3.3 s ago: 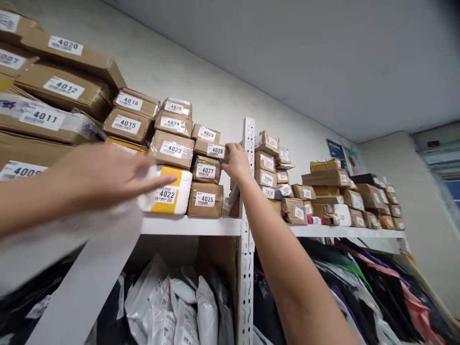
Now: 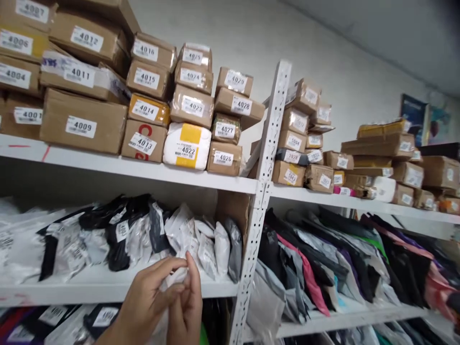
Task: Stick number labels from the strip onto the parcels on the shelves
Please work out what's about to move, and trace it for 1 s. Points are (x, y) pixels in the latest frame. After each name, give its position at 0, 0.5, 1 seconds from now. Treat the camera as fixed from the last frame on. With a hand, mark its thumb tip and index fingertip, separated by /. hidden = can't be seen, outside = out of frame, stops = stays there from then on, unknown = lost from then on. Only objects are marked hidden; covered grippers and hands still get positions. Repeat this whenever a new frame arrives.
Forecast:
long white label strip: (175, 279) outside outside
left hand: (183, 277)/(189, 268) outside outside
right hand: (178, 282)/(184, 254) (215, 282)/(210, 310) outside

